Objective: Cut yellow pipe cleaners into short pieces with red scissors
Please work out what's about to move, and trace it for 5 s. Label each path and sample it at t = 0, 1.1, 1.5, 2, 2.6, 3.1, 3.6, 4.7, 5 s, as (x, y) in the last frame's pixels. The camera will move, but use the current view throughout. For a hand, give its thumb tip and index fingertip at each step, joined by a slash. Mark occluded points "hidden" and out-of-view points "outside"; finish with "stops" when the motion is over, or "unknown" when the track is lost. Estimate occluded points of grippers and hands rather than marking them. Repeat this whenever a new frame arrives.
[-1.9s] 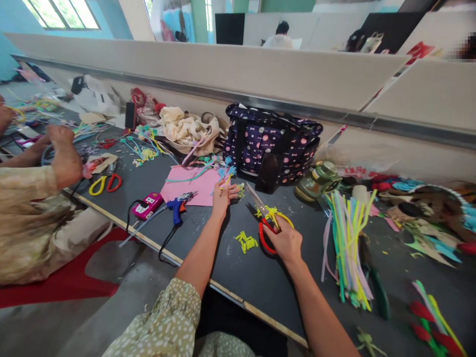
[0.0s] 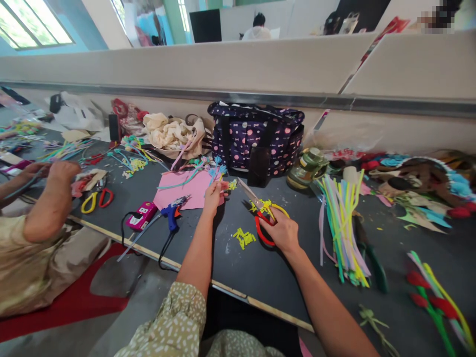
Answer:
short yellow pipe cleaner piece: (221, 183) (229, 187) stops
left hand: (223, 182)/(227, 184) (229, 187)/(232, 187) (232, 189)/(230, 187) stops

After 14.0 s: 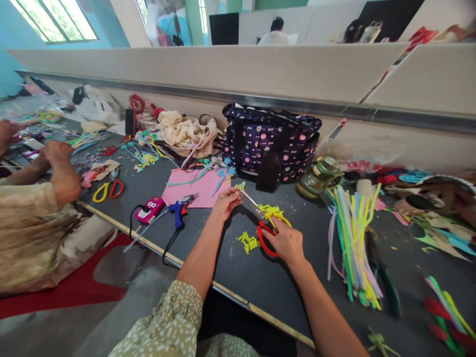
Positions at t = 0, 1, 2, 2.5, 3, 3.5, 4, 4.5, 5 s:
red and yellow handled scissors: (263, 217) (264, 218) (268, 214) (270, 213) (281, 209) (282, 211) (280, 211) (278, 210) (269, 214)
short yellow pipe cleaner piece: hidden hidden hidden hidden hidden hidden (248, 232) (251, 222) (238, 191)
left hand: (240, 193)/(237, 191) (241, 194)/(239, 192) (247, 201)/(252, 190) (238, 195)/(238, 184) (254, 207)/(255, 194) (251, 227)/(252, 227) (246, 233)/(247, 234) (248, 220)/(249, 222) (241, 192)/(238, 191)
right hand: (262, 229)/(269, 221) (263, 228)/(270, 224) (268, 224)/(277, 220) (270, 223)/(279, 221) (280, 217)/(280, 216) (280, 217)/(279, 216) (277, 217)/(278, 217) (276, 218)/(277, 217) (266, 223)/(272, 218)

